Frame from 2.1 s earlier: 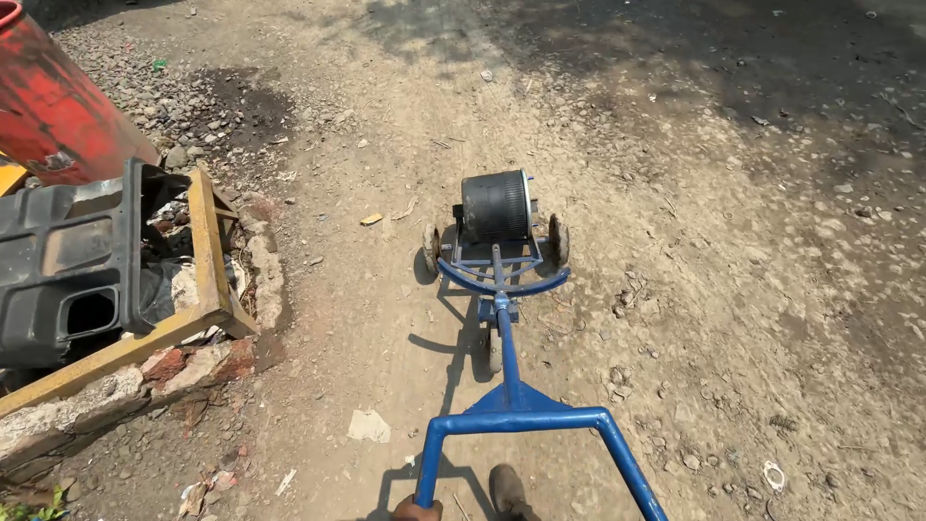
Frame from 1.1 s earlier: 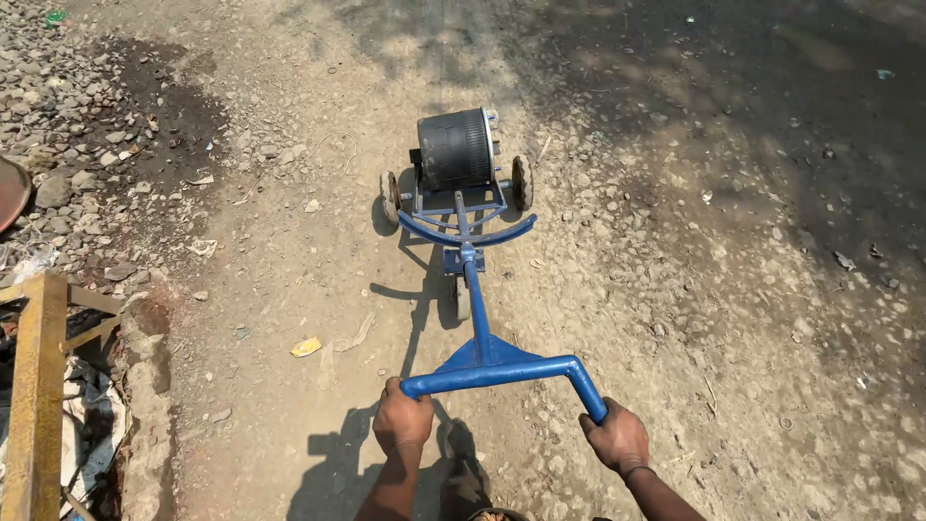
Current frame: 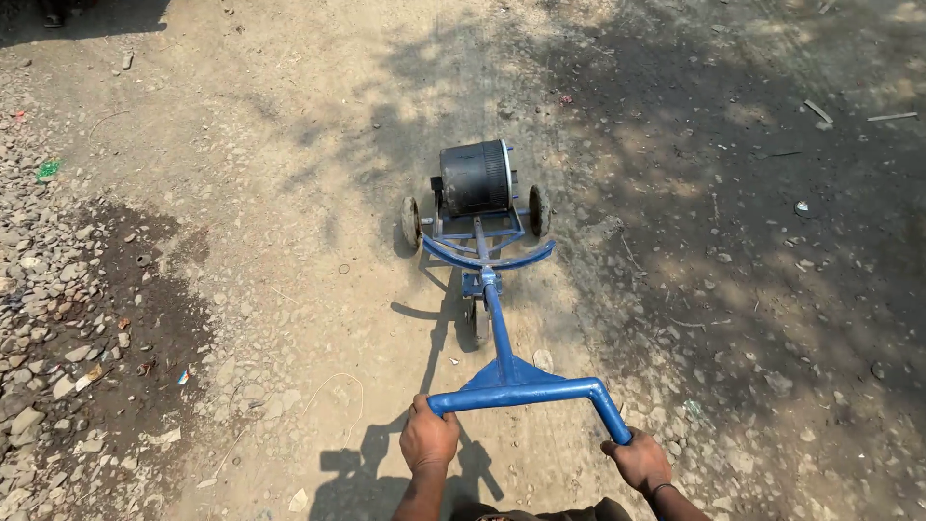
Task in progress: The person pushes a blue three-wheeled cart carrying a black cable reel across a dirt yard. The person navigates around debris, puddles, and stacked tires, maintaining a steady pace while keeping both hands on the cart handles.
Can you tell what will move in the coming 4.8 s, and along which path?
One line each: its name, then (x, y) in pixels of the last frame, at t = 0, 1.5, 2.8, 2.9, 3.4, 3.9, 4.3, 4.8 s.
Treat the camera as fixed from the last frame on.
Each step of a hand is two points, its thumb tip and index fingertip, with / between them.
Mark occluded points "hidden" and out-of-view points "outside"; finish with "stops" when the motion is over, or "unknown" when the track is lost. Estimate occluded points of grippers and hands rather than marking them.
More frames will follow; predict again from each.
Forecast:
blue three-wheeled cart with black reel: (489, 281) (514, 275) (500, 300) (492, 300) (469, 299) (505, 282) (515, 271) (499, 290)
left hand: (446, 411)/(423, 398) (478, 446)/(463, 443) (466, 469)/(449, 468) (460, 470)/(443, 468) (416, 474)/(402, 468) (468, 455)/(446, 446) (468, 443)/(451, 439) (454, 460)/(433, 456)
right hand: (601, 446)/(618, 440) (663, 444)/(679, 439) (641, 485)/(658, 490) (637, 482)/(654, 490) (594, 490)/(595, 478) (651, 472)/(664, 472) (657, 454)/(677, 467) (652, 479)/(664, 473)

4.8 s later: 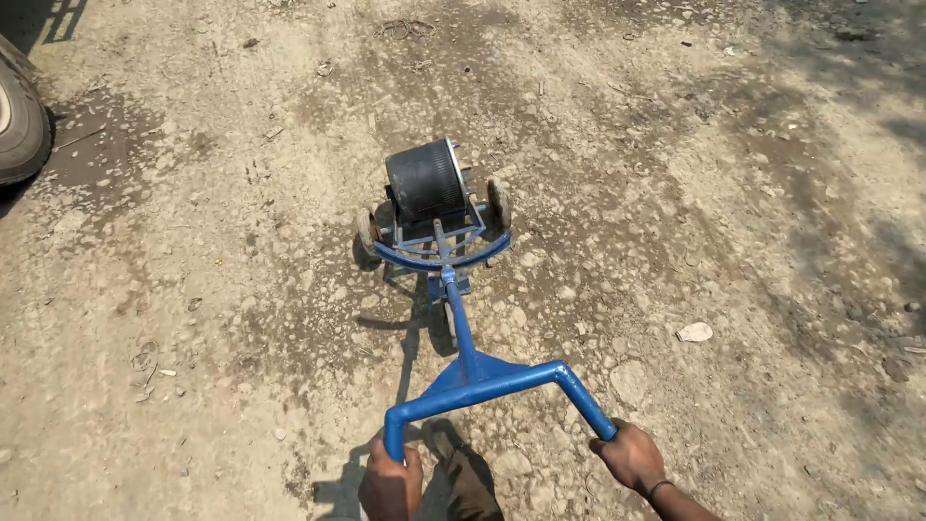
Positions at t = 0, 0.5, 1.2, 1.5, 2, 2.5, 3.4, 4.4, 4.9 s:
blue three-wheeled cart with black reel: (450, 281) (453, 297) (434, 274) (448, 300) (444, 304) (456, 296) (439, 296) (439, 267) (440, 278)
left hand: (411, 449)/(391, 446) (299, 492)/(228, 371) (600, 355)/(594, 194) (527, 345)/(512, 249) (386, 446)/(373, 455) (387, 439)/(380, 450) (403, 428)/(362, 414) (401, 405)/(377, 405) (390, 405)/(367, 403)
right hand: (599, 452)/(613, 445) (614, 450)/(626, 444) (600, 493)/(611, 490) (595, 475)/(606, 473) (585, 504)/(597, 502) (593, 501)/(607, 500) (586, 476)/(611, 481) (574, 446)/(585, 447) (562, 443)/(580, 437)

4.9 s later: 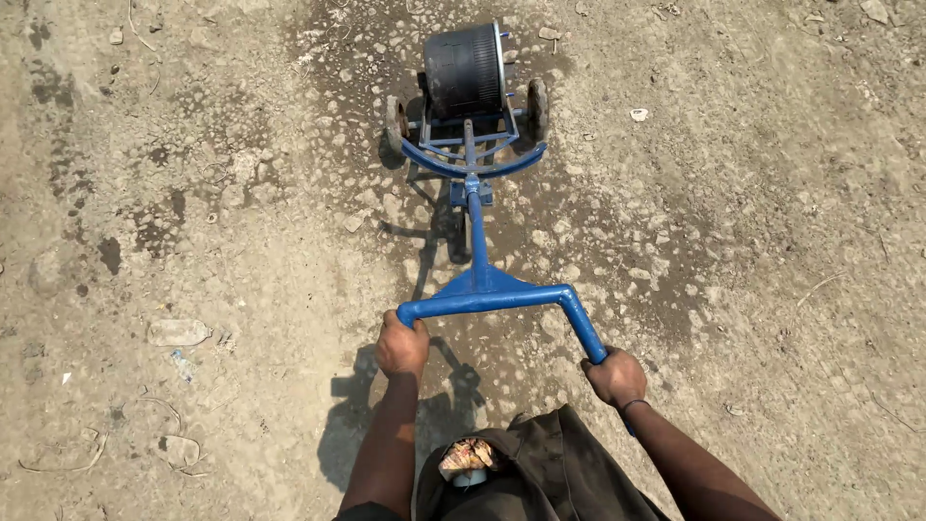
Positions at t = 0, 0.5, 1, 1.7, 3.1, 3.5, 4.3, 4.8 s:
blue three-wheeled cart with black reel: (473, 191) (474, 179) (493, 177) (482, 185) (477, 208) (464, 177) (472, 180) (475, 168)
left hand: (419, 317)/(397, 312) (430, 311)/(406, 308) (445, 323)/(422, 317) (443, 326)/(417, 317) (414, 314)/(390, 312) (401, 304)/(379, 300) (435, 311)/(411, 299) (423, 299)/(405, 292)
right hand: (583, 361)/(600, 355) (601, 348)/(616, 339) (619, 351)/(630, 345) (623, 366)/(637, 357) (591, 364)/(606, 352) (583, 352)/(598, 340) (604, 349)/(619, 346) (580, 348)/(594, 347)

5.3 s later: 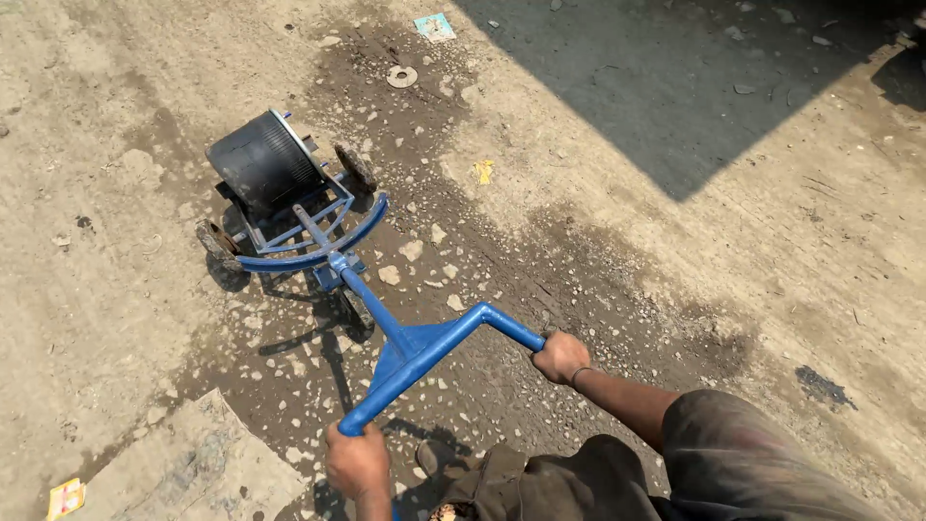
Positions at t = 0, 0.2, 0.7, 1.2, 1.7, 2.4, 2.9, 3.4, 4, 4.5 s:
blue three-wheeled cart with black reel: (342, 268) (355, 281) (332, 287) (303, 317) (304, 274) (289, 256) (288, 266) (316, 263) (301, 273) (277, 262)
left hand: (374, 413)/(349, 417) (377, 418)/(350, 422) (345, 431)/(317, 436) (287, 451)/(260, 456) (316, 440)/(299, 446) (304, 420)/(291, 430) (316, 425)/(302, 431) (325, 456)/(314, 465) (321, 420)/(303, 425) (288, 418)/(273, 427)
right hand: (544, 353)/(548, 346) (551, 363)/(556, 364) (521, 371)/(533, 366) (501, 405)/(512, 376) (498, 369)/(509, 353) (476, 352)/(489, 340) (482, 339)/(492, 329) (480, 350)/(485, 336) (485, 354)/(487, 344) (467, 366)/(470, 356)

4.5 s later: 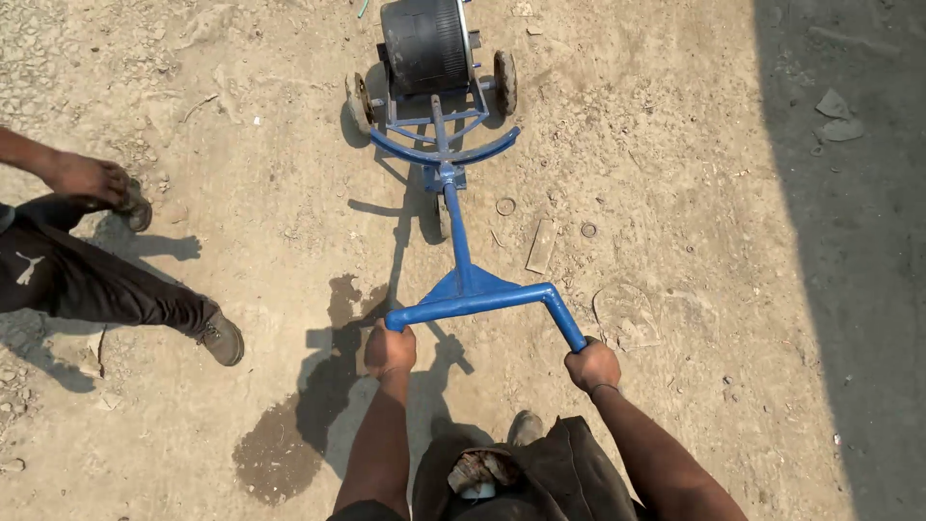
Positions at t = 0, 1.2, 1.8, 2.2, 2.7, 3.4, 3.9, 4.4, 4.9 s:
blue three-wheeled cart with black reel: (447, 177) (434, 211) (458, 191) (453, 184) (450, 198) (474, 208) (472, 161) (458, 158) (469, 148)
left hand: (404, 319)/(390, 319) (358, 341)/(347, 348) (423, 337)/(408, 335) (419, 333)/(404, 333) (404, 332)/(388, 334) (420, 351)/(396, 344) (411, 324)/(395, 326) (416, 328)/(396, 318) (414, 298)/(396, 296)
right hand: (576, 352)/(580, 343) (530, 384)/(537, 366) (605, 353)/(616, 347) (606, 353)/(618, 347) (600, 359)/(613, 346) (605, 367)/(620, 365) (608, 364)/(618, 346) (601, 354)/(613, 351) (591, 338)/(603, 342)

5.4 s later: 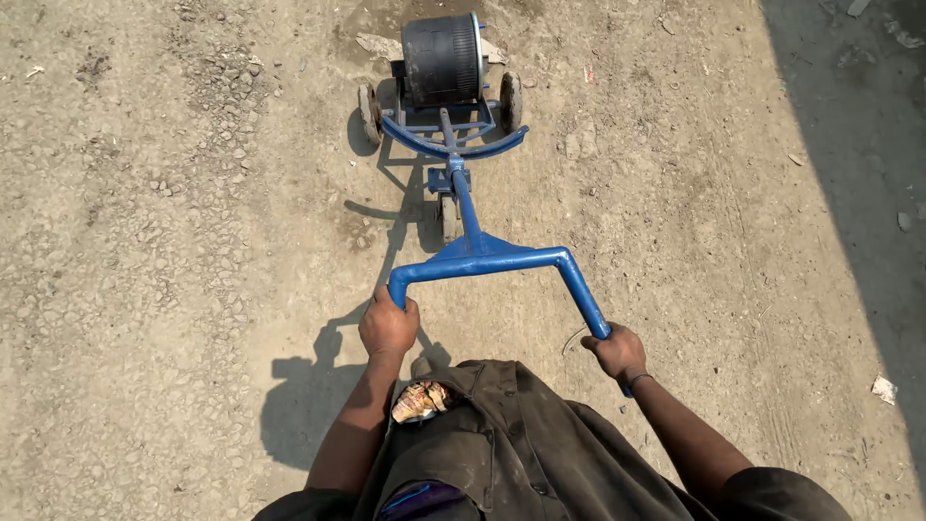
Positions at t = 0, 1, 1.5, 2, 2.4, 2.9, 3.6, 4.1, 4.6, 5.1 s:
blue three-wheeled cart with black reel: (457, 171) (415, 153) (463, 158) (466, 177) (475, 176) (475, 172) (458, 166) (459, 169) (442, 218) (424, 190)
left hand: (405, 305)/(387, 300) (355, 314)/(346, 320) (411, 322)/(401, 320) (410, 333)/(397, 330) (454, 338)/(436, 328) (416, 343)/(405, 342) (406, 313)/(397, 317) (419, 328)/(408, 332) (375, 362)/(363, 360) (391, 352)/(375, 345)
right hand: (581, 345)/(596, 343) (538, 340)/(548, 337) (572, 351)/(587, 351) (574, 365)/(584, 365) (615, 357)/(627, 349) (598, 368)/(607, 360) (572, 317)/(580, 311) (597, 334)/(608, 328) (521, 380)/(534, 367) (558, 375)/(573, 371)

